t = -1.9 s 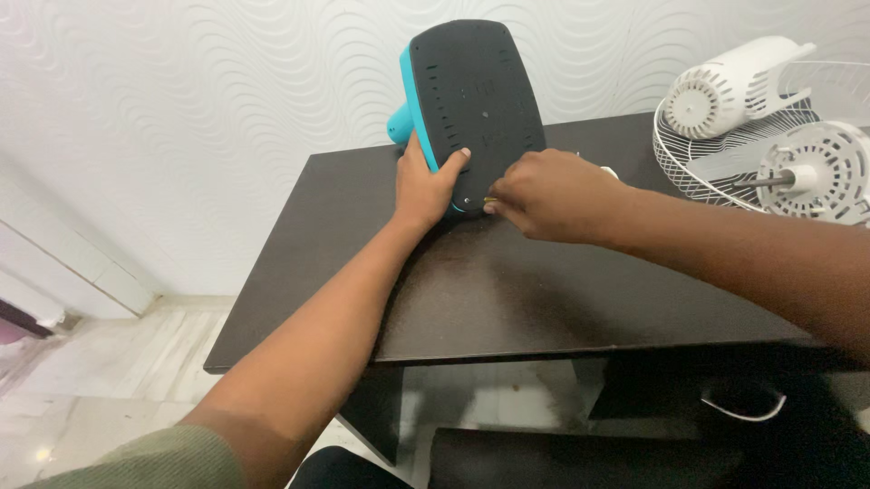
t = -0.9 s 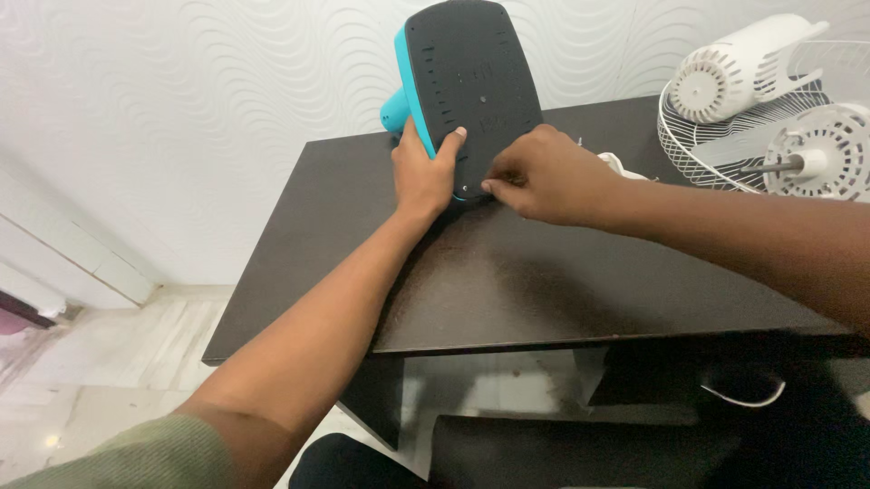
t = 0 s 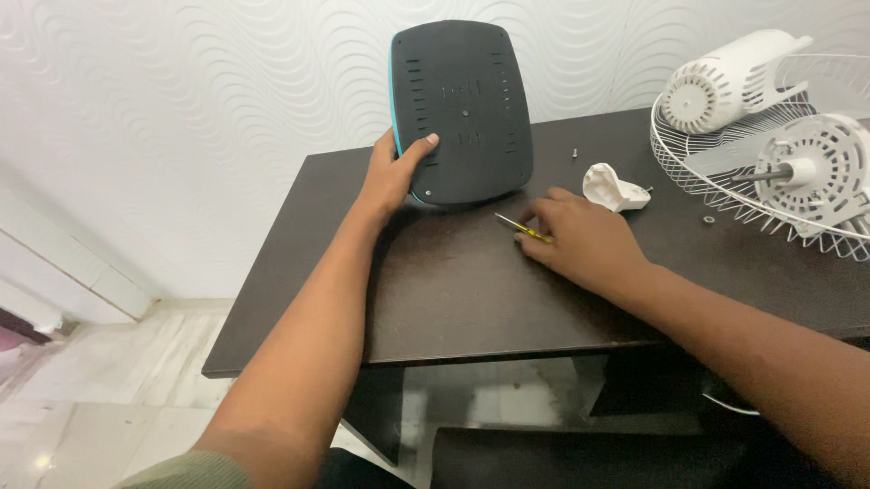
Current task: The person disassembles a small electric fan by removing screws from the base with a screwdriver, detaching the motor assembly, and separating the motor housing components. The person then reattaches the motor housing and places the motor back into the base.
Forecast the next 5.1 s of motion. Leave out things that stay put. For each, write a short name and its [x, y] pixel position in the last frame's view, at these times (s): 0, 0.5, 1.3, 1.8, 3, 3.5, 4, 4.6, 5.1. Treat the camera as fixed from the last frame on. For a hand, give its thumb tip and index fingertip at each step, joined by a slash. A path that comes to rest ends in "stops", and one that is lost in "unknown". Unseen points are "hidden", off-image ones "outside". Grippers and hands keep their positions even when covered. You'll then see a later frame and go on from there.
small silver screw: [575, 152] [575, 152] [575, 152] [558, 156] [518, 179] [526, 184] [524, 178] [523, 177] [516, 169]
left hand: [430, 138]/[429, 128] [416, 129]/[420, 140] [416, 131]/[412, 143] [419, 132]/[406, 144] [432, 163]/[413, 132] [442, 162]/[428, 136] stops
right hand: [526, 242]/[530, 228] [591, 132]/[589, 123] [583, 156]/[573, 142] [561, 156]/[557, 150] [522, 179]/[525, 172] [526, 185]/[525, 176] [524, 184]/[524, 179] [524, 185]/[525, 177] [515, 176]/[536, 175]

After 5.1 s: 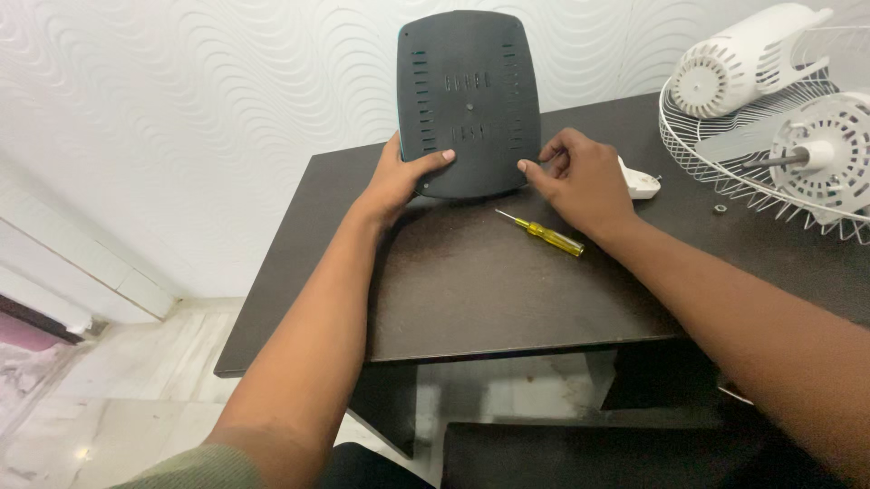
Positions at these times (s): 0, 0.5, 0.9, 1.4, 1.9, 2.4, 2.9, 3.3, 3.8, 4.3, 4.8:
black and turquoise fan base: [469, 106] [451, 102] [453, 102] [459, 102] stops
yellow screwdriver: [542, 232] [560, 173] [559, 152] [560, 153] [553, 165] [551, 163] [553, 156] [551, 158] [546, 162] [539, 163] [538, 166]
right hand: [523, 170]/[545, 169] [549, 177]/[554, 173] [551, 158]/[548, 147] [547, 155]/[551, 151] [548, 172]/[552, 154] [544, 172]/[552, 157] [543, 166]/[569, 157] [544, 168]/[568, 160] [537, 171]/[548, 158] [541, 171]/[560, 167] [543, 171]/[567, 171]

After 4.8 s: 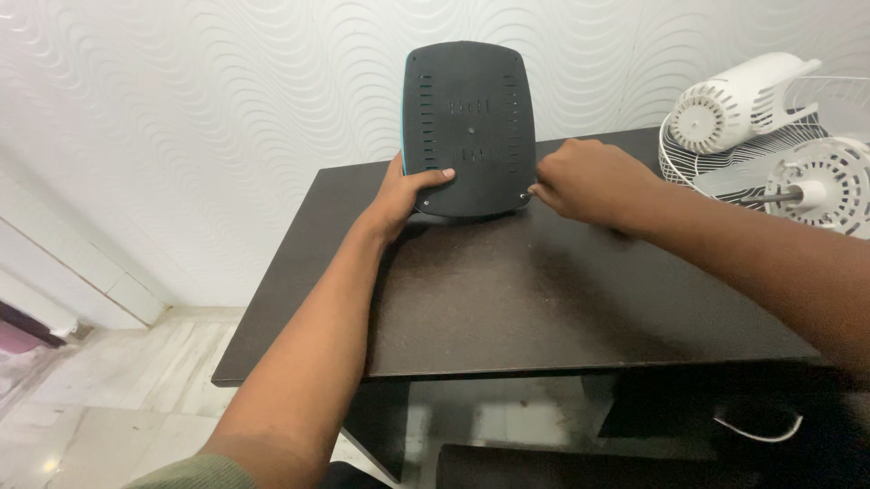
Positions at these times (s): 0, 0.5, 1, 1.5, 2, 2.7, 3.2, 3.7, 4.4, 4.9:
black and turquoise fan base: [469, 129] [470, 129] [473, 129] [474, 129] [469, 133] [470, 135] [466, 133] [460, 130] [457, 133] [457, 148]
yellow screwdriver: [542, 189] [551, 189] [547, 191] [547, 190] [552, 197] [546, 198] [548, 192] [548, 221] [547, 232] [542, 226]
small silver screw: [426, 204] [426, 204] [428, 203] [430, 201] [428, 205] [430, 209] [431, 211] [420, 205] [383, 152] [384, 122]
small silver screw: [522, 196] [522, 196] [524, 198] [525, 197] [522, 201] [521, 201] [520, 197] [510, 193] [464, 216] [425, 217]
left hand: [449, 174]/[441, 147] [450, 174]/[436, 148] [450, 174]/[440, 146] [452, 174]/[433, 147] [449, 177]/[441, 148] [448, 178]/[439, 162] [447, 181]/[440, 160] [441, 177]/[426, 153] [405, 155]/[386, 116] [414, 156]/[399, 132]
right hand: [545, 194]/[569, 196] [548, 193]/[550, 186] [550, 197]/[545, 189] [553, 195]/[552, 195] [555, 208]/[545, 198] [544, 202]/[544, 201] [539, 195]/[547, 195] [534, 225]/[539, 210] [538, 236]/[542, 215] [542, 210]/[549, 198]

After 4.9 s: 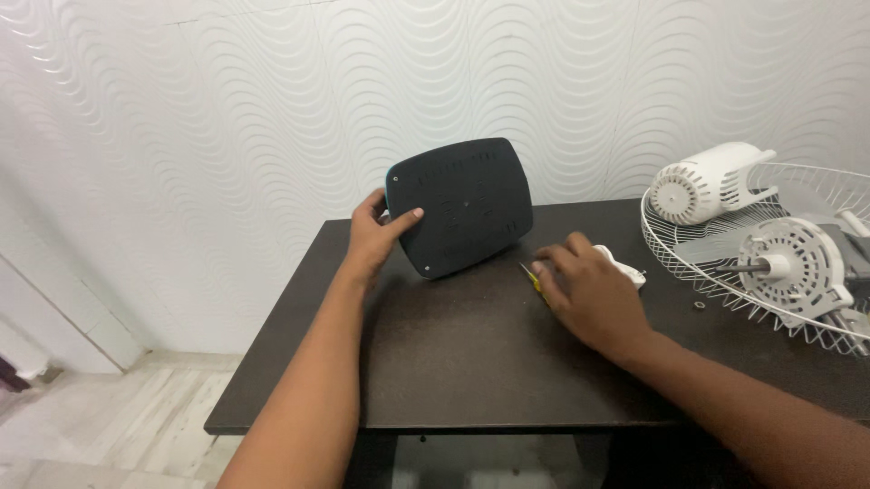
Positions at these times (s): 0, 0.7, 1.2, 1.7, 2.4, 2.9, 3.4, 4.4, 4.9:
black and turquoise fan base: [461, 206] [467, 199] [462, 198] [457, 196] [432, 187] [449, 188] [455, 174] [496, 181] [501, 184]
white plastic housing piece: [618, 268] [569, 243] stops
small silver screw: [396, 178] [402, 166] [403, 150] [400, 147] [417, 108] [413, 120] [405, 111] [455, 107] [466, 109]
small silver screw: [427, 268] [430, 259] [408, 249] [405, 246] [354, 192] [375, 213] [382, 209] [418, 213] [423, 215]
small silver screw: [643, 272] [643, 272] [643, 272] [633, 274] [551, 263] [545, 267] [540, 265] [548, 257] [546, 261]
left hand: [422, 211]/[407, 187] [435, 238]/[402, 192] [420, 220]/[387, 192] [420, 215]/[387, 188] [391, 199]/[384, 176] [435, 220]/[409, 205] [445, 209]/[413, 201] [484, 221]/[448, 201] [488, 225]/[452, 200]
right hand: [540, 269]/[545, 258] [580, 259]/[556, 233] [652, 278]/[641, 269] [643, 274]/[646, 273] [552, 273]/[556, 266] [545, 275]/[550, 268] [541, 273]/[536, 262] [551, 263]/[549, 255] [545, 265]/[547, 256]

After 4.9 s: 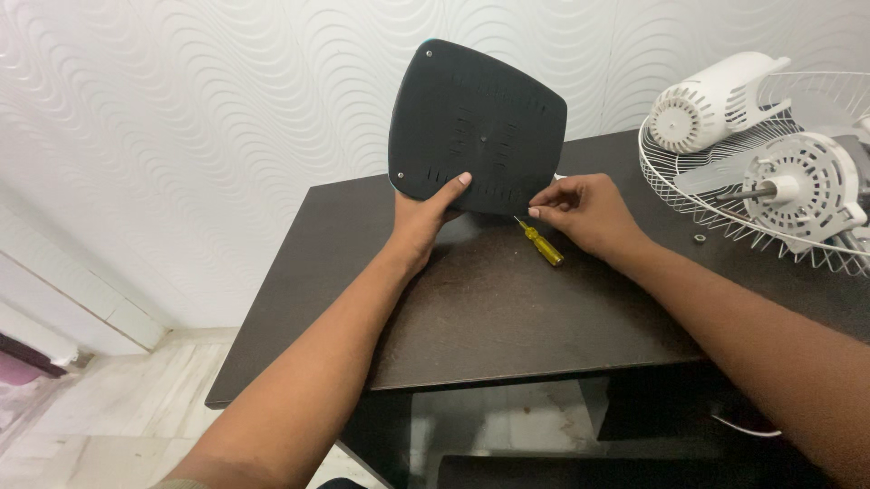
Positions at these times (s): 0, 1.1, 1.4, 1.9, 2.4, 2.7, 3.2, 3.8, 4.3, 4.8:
black and turquoise fan base: [477, 132] [479, 131] [478, 130] [479, 130] [440, 123] [439, 129] [452, 132] stops
yellow screwdriver: [540, 242] [540, 242] [540, 242] [540, 242] [533, 237] [549, 211] stops
small silver screw: [428, 53] [434, 52] [431, 49] [433, 49] [389, 52] [394, 54] [414, 56] stops
small silver screw: [400, 175] [402, 172] [400, 172] [401, 170] [373, 164] [374, 166] [385, 168] stops
small silver screw: [530, 208] [528, 211] [529, 208] [525, 207] [498, 190] [494, 197] [501, 206] stops
left hand: [465, 177]/[430, 156] [467, 177]/[439, 155] [466, 175]/[430, 154] [467, 175]/[433, 155] [436, 163]/[403, 157] [436, 167]/[407, 159] [446, 171]/[421, 159] [449, 173]/[421, 159] [444, 173]/[425, 159] [444, 171]/[418, 156]
right hand: [533, 213]/[534, 203] [530, 215]/[535, 208] [532, 213]/[534, 204] [526, 210]/[538, 210] [533, 247]/[541, 233] [538, 214]/[541, 206] [537, 214]/[539, 205] [535, 213]/[537, 207] [531, 214]/[544, 211] [531, 214]/[545, 211]

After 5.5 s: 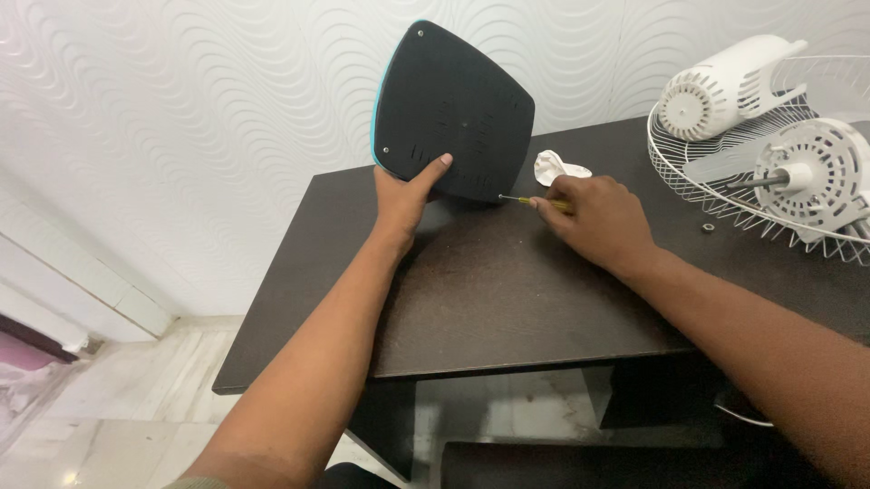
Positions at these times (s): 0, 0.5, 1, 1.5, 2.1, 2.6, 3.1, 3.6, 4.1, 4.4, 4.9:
small silver screw: [420, 33] [422, 32] [423, 33] [422, 33] [424, 32] [424, 32] [423, 30] [422, 35] [434, 29] [427, 30] [439, 24]
left hand: [447, 157]/[425, 144] [447, 158]/[427, 142] [448, 157]/[428, 141] [445, 158]/[425, 144] [447, 158]/[427, 145] [448, 159]/[423, 142] [449, 160]/[425, 141] [468, 173]/[450, 154] [467, 173]/[433, 157] [467, 172]/[449, 159] [469, 169]/[452, 161]
right hand: [535, 203]/[551, 201] [533, 210]/[552, 196] [533, 213]/[549, 201] [529, 212]/[546, 207] [528, 217]/[545, 203] [533, 215]/[547, 196] [532, 214]/[550, 198] [535, 209]/[544, 203] [525, 192]/[534, 215] [534, 202]/[543, 192] [530, 210]/[535, 207]

